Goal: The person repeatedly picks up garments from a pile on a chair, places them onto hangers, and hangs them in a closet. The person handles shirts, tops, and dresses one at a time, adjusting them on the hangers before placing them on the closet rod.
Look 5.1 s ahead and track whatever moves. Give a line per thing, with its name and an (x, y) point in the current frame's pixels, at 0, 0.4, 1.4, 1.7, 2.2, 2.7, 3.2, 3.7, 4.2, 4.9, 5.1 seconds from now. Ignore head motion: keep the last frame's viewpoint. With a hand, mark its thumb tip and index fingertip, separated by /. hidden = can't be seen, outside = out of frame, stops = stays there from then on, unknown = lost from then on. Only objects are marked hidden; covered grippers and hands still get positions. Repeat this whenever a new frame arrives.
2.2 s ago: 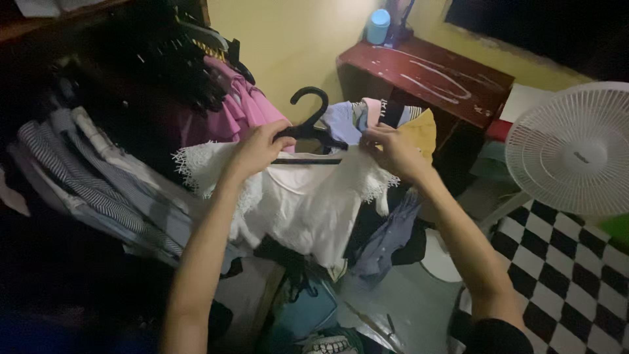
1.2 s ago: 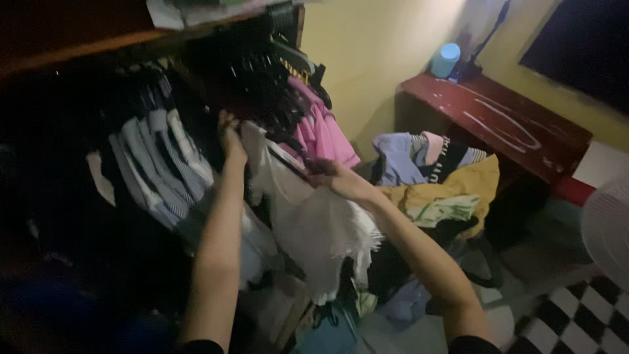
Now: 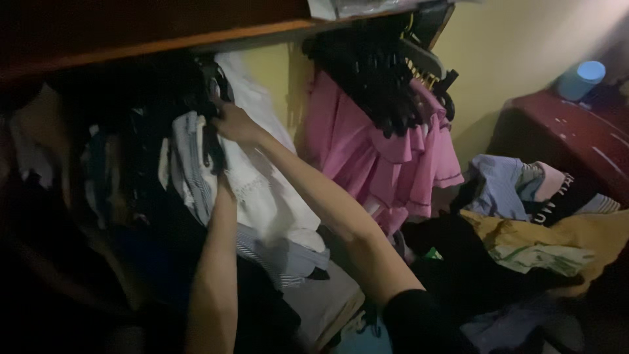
white lace-trimmed top: (267, 182) (267, 162) stops
cream shirt with green stripes: (541, 260) (541, 260) (541, 260) (541, 260) (518, 237) (613, 202) outside (516, 234) (355, 256) (322, 277) (322, 274)
black strappy top: (472, 265) (472, 265) (460, 239) (473, 237) (453, 238) (462, 259) (455, 265) (461, 283) stops
left hand: (216, 152)/(222, 146) (253, 182)/(256, 175) (410, 254)/(413, 252) (439, 259)/(446, 254) (448, 263)/(459, 257) (414, 238)/(415, 228) (454, 242)/(443, 225) (460, 188)/(454, 185) (307, 194)/(297, 197) (314, 210)/(309, 210) (319, 203)/(315, 204)
right hand: (215, 121)/(211, 96) (241, 156)/(245, 138) (459, 269)/(459, 251) (475, 244)/(472, 228) (507, 245)/(508, 240) outside outside (610, 214)/(600, 203) (380, 227)/(374, 220) (327, 85)/(329, 76) (325, 111)/(333, 86)

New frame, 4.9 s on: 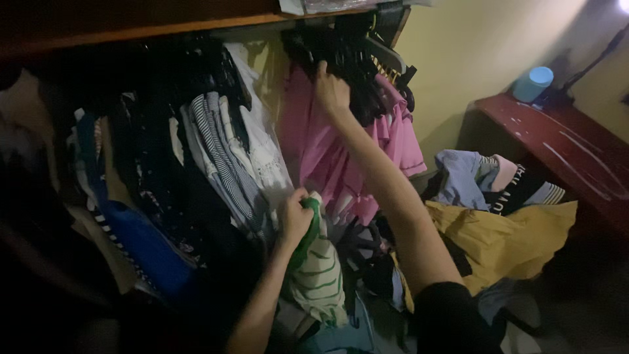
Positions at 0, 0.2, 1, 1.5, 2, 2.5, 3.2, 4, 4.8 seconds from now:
cream shirt with green stripes: (316, 264) (317, 261) (343, 251) (369, 230) (400, 225) (428, 243) (420, 263) (435, 260) (413, 235)
black plastic hanger: hidden (312, 73) (391, 276) (391, 253) (438, 254) (459, 227) (443, 234) (507, 227) (434, 158)
left hand: (309, 200)/(304, 201) (314, 194)/(310, 195) (368, 187)/(358, 186) (340, 212)/(340, 203) (362, 209)/(359, 190) (397, 292)/(406, 288) (424, 300)/(454, 297) (411, 186)/(416, 182) (380, 162)/(384, 151)
right hand: (323, 78)/(325, 70) (320, 104)/(329, 80) (389, 249)/(377, 253) (412, 222)/(399, 217) (479, 238)/(463, 233) (492, 190)/(479, 191) (461, 204)/(464, 206) (493, 223)/(484, 216) (520, 219)/(525, 200)

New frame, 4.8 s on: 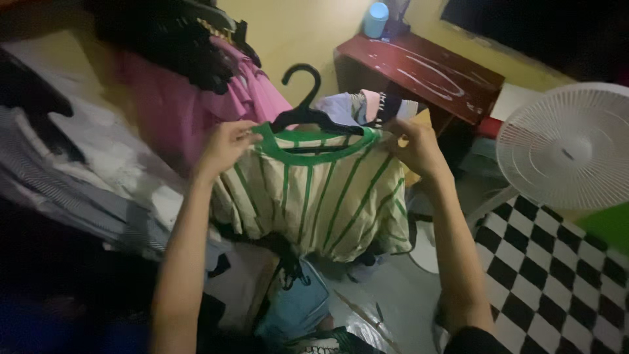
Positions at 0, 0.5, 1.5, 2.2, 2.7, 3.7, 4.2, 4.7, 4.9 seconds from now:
cream shirt with green stripes: (314, 195) (287, 183) (168, 124) (126, 127) (133, 148) stops
black plastic hanger: (305, 118) (301, 123) (145, 64) hidden hidden hidden hidden hidden hidden
black strappy top: (348, 197) (348, 197) (348, 197) (348, 197) (348, 197) (370, 188) (365, 159) (316, 179) (298, 198)
left hand: (259, 138)/(260, 126) (245, 132)/(251, 123) (222, 165)/(194, 148) (267, 207)/(259, 190) (339, 231)/(338, 228) (357, 174)/(353, 160) (325, 144)/(336, 137) (277, 162)/(282, 148) (260, 173)/(263, 159)
right hand: (388, 146)/(386, 129) (357, 143)/(358, 140) (194, 109)/(197, 98) (127, 184)/(129, 165) (345, 228)/(353, 230) (378, 173)/(369, 169) (366, 178)/(389, 147) (390, 134)/(385, 142) (385, 116)/(377, 117)

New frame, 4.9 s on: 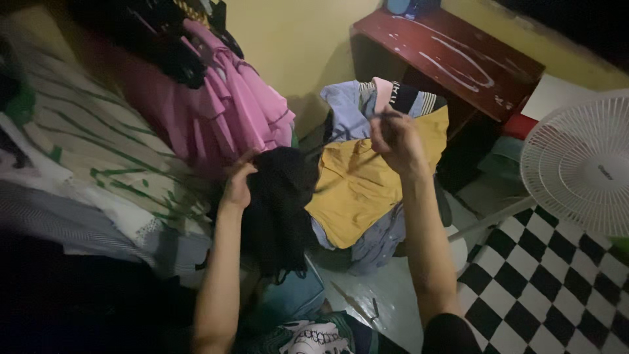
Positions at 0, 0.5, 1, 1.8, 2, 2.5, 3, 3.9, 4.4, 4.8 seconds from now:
black strappy top: (277, 206) (277, 234) (272, 236) (242, 239) (233, 246) (220, 258) (218, 261) (238, 243) (236, 249) (251, 234)
black plastic hanger: hidden hidden hidden hidden hidden hidden hidden (161, 44) (182, 78) (318, 151)
left hand: (250, 167)/(255, 152) (289, 148)/(294, 133) (252, 138)/(272, 112) (214, 169)/(233, 157) (207, 167)/(225, 168) (200, 178)/(222, 167) (205, 181)/(225, 168) (220, 184)/(224, 171) (222, 187)/(230, 168) (254, 192)/(250, 158)
right hand: (385, 116)/(377, 117) (294, 145)/(279, 128) (319, 231)/(319, 221) (266, 154)/(258, 150) (241, 151)/(236, 148) (195, 82)/(175, 52) (192, 50)/(188, 40) (191, 66)/(192, 60) (215, 117)/(222, 96) (378, 190)/(371, 174)

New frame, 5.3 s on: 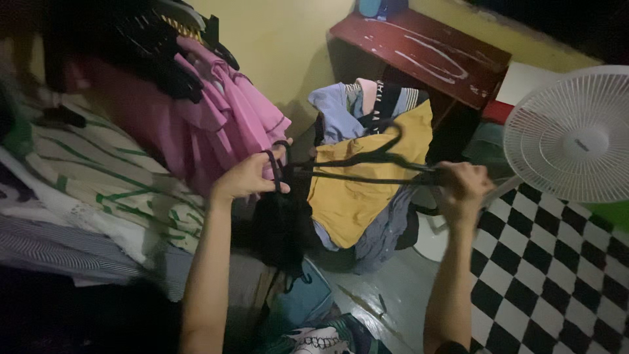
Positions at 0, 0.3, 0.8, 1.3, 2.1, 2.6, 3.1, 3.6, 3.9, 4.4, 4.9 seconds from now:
black strappy top: (273, 228) (278, 225) (287, 234) (282, 241) (265, 264) (284, 253) (291, 247) (279, 244) (280, 244) (281, 245) (278, 250)
black plastic hanger: (371, 162) (381, 164) (349, 154) (278, 149) (295, 166) (293, 125) (294, 138) (260, 118) (272, 123) (276, 129) (273, 134)
black clip hanger: (59, 93) (59, 93) (59, 93) (59, 93) (59, 93) (65, 77) (75, 66) (127, 76) (106, 97) (119, 128) (35, 82)
left hand: (288, 189)/(288, 145) (292, 194)/(300, 147) (299, 190)/(306, 181) (241, 202)/(252, 200) (224, 212)/(243, 203) (93, 89)/(25, 68) (127, 102)/(80, 81) (175, 96)/(170, 96) (144, 119)/(136, 120) (173, 158)/(171, 165) (97, 101)/(74, 92)
right hand: (444, 180)/(439, 168) (458, 174)/(449, 165) (408, 160)/(414, 154) (348, 160)/(352, 173) (322, 169)/(325, 170) (326, 147)/(307, 140) (326, 158)/(310, 151) (294, 136)/(283, 133) (307, 143)/(292, 139) (310, 149)/(298, 148) (307, 153)/(295, 152)

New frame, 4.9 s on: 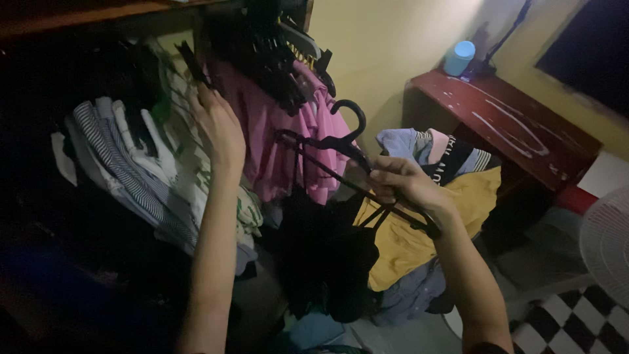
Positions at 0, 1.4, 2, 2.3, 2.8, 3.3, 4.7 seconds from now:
cream shirt with green stripes: (187, 138) (187, 138) (208, 143) (207, 149) (208, 151) (203, 144) (203, 144)
black strappy top: (324, 256) (322, 258) (279, 230) (268, 218) (263, 191) (247, 187) (240, 208)
black plastic hanger: (344, 152) (317, 126) (278, 108) (249, 88) (218, 66) (207, 74) hidden
mustard yellow garment: (418, 231) (418, 231) (418, 231) (418, 231) (418, 231) (418, 231) (426, 204)
left hand: (217, 93)/(203, 83) (249, 77)/(231, 59) (189, 134)/(192, 133) (188, 138)/(192, 136) (226, 158)/(207, 149) (249, 180)/(240, 189) (362, 233)/(359, 219)
right hand: (374, 175)/(362, 172) (351, 144)/(336, 136) (288, 110)/(275, 104) (249, 87)/(243, 88) (219, 63)/(216, 62) (259, 198)/(263, 186) (383, 247)/(384, 254)

